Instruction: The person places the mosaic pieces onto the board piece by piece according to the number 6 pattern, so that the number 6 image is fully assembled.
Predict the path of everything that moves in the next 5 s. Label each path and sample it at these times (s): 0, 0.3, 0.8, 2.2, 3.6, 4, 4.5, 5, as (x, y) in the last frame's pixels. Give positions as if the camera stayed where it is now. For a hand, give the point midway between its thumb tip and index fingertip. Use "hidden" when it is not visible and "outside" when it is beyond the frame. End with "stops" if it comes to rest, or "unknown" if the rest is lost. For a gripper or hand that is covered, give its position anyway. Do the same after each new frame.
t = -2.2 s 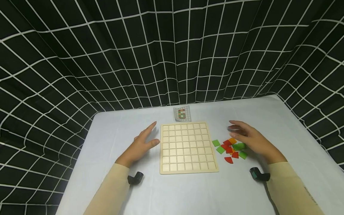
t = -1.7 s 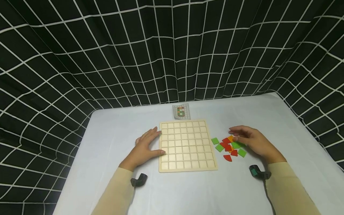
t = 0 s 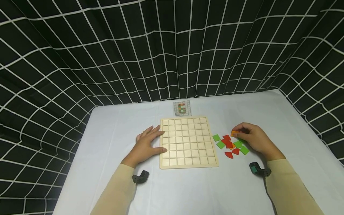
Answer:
orange square mosaic tile: (234, 133) (234, 133) (232, 130) (211, 128) (187, 125) (186, 125) stops
right hand: (237, 132) (236, 131) (235, 129) (215, 128) (192, 123) (190, 124) (189, 124) (188, 125)

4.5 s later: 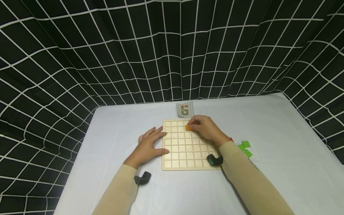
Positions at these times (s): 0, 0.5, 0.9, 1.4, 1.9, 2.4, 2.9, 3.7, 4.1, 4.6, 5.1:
right hand: (192, 126) (191, 127) (190, 127) (190, 125) (193, 119) (200, 113) (208, 112) (225, 115) (231, 118) (233, 125) (231, 135)

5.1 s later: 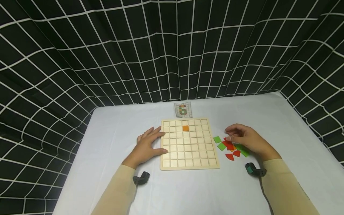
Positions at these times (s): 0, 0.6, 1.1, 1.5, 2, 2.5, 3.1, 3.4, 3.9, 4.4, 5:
red quarter-circle mosaic tile: (230, 146) (229, 146) (230, 140) (232, 137) (233, 136) (235, 131) (235, 129) (234, 128) (231, 128) (225, 130) (216, 135)
right hand: (229, 134) (231, 143) (232, 140) (233, 139) (234, 136) (236, 132) (236, 130) (235, 129) (233, 129) (227, 131) (219, 134)

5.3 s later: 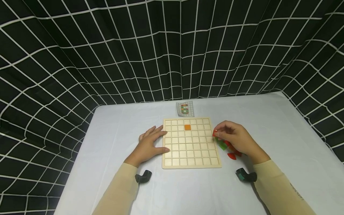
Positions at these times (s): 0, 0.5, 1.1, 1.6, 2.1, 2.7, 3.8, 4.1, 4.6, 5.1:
red quarter-circle mosaic tile: (215, 133) (206, 132) (197, 126) (195, 125) stops
right hand: (218, 133) (209, 131) (201, 125) (198, 124) (196, 126) (197, 125) (203, 111) (208, 109) (214, 110) (221, 112)

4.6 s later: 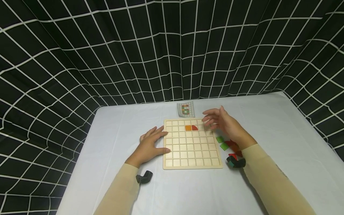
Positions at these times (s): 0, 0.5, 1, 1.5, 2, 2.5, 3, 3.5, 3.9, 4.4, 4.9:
right hand: (214, 110) (221, 113) (227, 118) (236, 122) (246, 121) (240, 131) (237, 139) (236, 138) (234, 137) stops

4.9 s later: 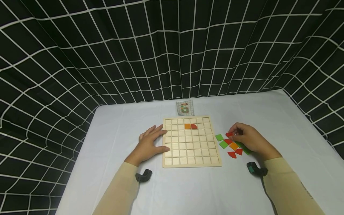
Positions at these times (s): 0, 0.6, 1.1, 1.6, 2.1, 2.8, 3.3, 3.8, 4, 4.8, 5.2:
red quarter-circle mosaic tile: (229, 134) (228, 129) (226, 130) (222, 133) (216, 136) (209, 139) (206, 140) (200, 135) (197, 133) (187, 127) (183, 127)
right hand: (231, 135) (230, 129) (229, 128) (225, 131) (220, 133) (213, 137) (209, 138) (204, 133) (200, 131) (191, 126) (187, 124)

